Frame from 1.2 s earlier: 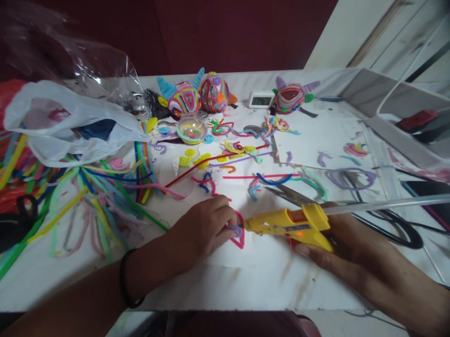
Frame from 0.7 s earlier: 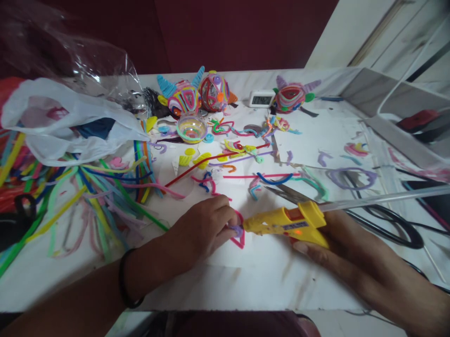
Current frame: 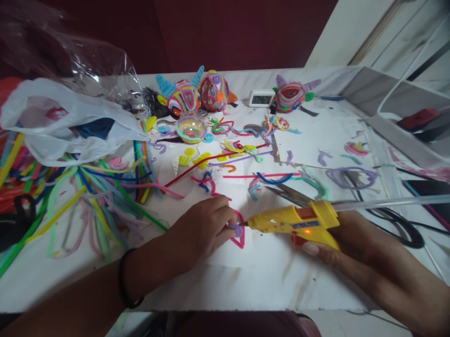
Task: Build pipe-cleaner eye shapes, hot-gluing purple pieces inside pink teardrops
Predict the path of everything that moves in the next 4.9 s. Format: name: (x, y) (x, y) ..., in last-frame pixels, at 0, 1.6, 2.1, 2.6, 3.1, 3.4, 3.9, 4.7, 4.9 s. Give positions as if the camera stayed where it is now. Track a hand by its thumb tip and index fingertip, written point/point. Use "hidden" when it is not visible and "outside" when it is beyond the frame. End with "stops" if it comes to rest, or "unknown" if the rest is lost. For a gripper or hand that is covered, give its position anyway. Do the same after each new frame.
yellow hot glue gun: (301, 221) (332, 222) (325, 215) (319, 209) (311, 212) stops
left hand: (233, 230)/(234, 229) (235, 229)/(235, 235) (232, 227)/(237, 232) (230, 227)/(236, 232) (231, 226)/(236, 231) (230, 215)/(234, 220) (223, 215)/(222, 226) (228, 215)/(227, 226) (228, 215)/(227, 228)
right hand: (304, 245)/(300, 224) (330, 247)/(329, 223) unknown

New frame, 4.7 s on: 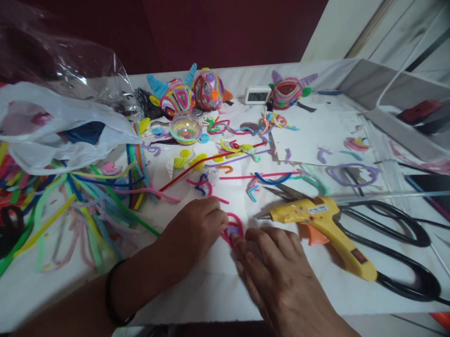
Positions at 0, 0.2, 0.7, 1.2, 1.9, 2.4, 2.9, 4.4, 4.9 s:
yellow hot glue gun: (314, 213) (314, 213) (314, 213) (314, 213) (314, 213) (314, 213) (313, 213) hidden (301, 220)
left hand: (225, 219)/(225, 231) (226, 220)/(225, 232) (228, 228)/(227, 235) stops
right hand: (242, 256)/(231, 238) (242, 256)/(232, 240) (240, 256)/(231, 240) (241, 256)/(230, 238) (261, 260)/(249, 237) (333, 247)/(333, 225) (325, 248)/(327, 231) unknown

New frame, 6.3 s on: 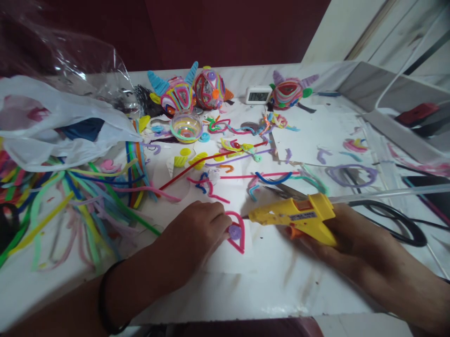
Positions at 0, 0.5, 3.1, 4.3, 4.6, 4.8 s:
yellow hot glue gun: (300, 214) (299, 216) hidden (314, 206) stops

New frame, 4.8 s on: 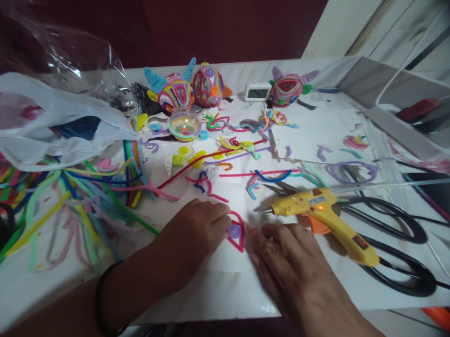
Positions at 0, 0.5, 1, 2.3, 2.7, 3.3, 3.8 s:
left hand: (228, 227)/(229, 231) (228, 233)/(223, 242) (227, 231)/(224, 240) (227, 230)/(230, 230) (229, 232)/(231, 231) (228, 228)/(227, 232) (226, 227)/(231, 229)
right hand: (259, 256)/(243, 238) (249, 249)/(239, 234) (250, 248)/(237, 231) (261, 264)/(242, 237) (251, 261)/(233, 231) (252, 260)/(235, 233) (249, 258)/(234, 231)

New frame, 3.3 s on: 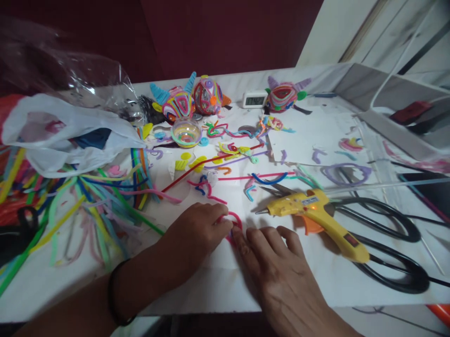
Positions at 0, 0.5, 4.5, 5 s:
yellow hot glue gun: (306, 206) (306, 206) (320, 202) (289, 205)
right hand: (250, 258)/(234, 232) (247, 255)/(232, 230) (296, 227)/(295, 221) (271, 224)/(284, 232)

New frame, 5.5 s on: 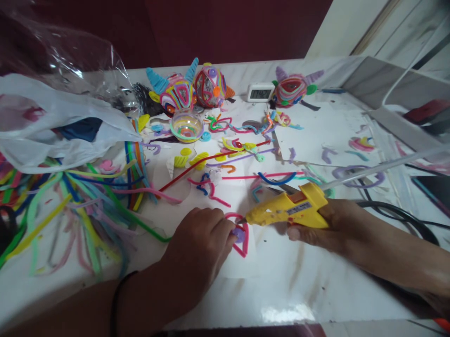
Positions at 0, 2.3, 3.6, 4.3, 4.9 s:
yellow hot glue gun: (294, 208) (320, 209) hidden (279, 198) (290, 196)
right hand: (281, 229)/(281, 227) (309, 234)/(332, 252) unknown

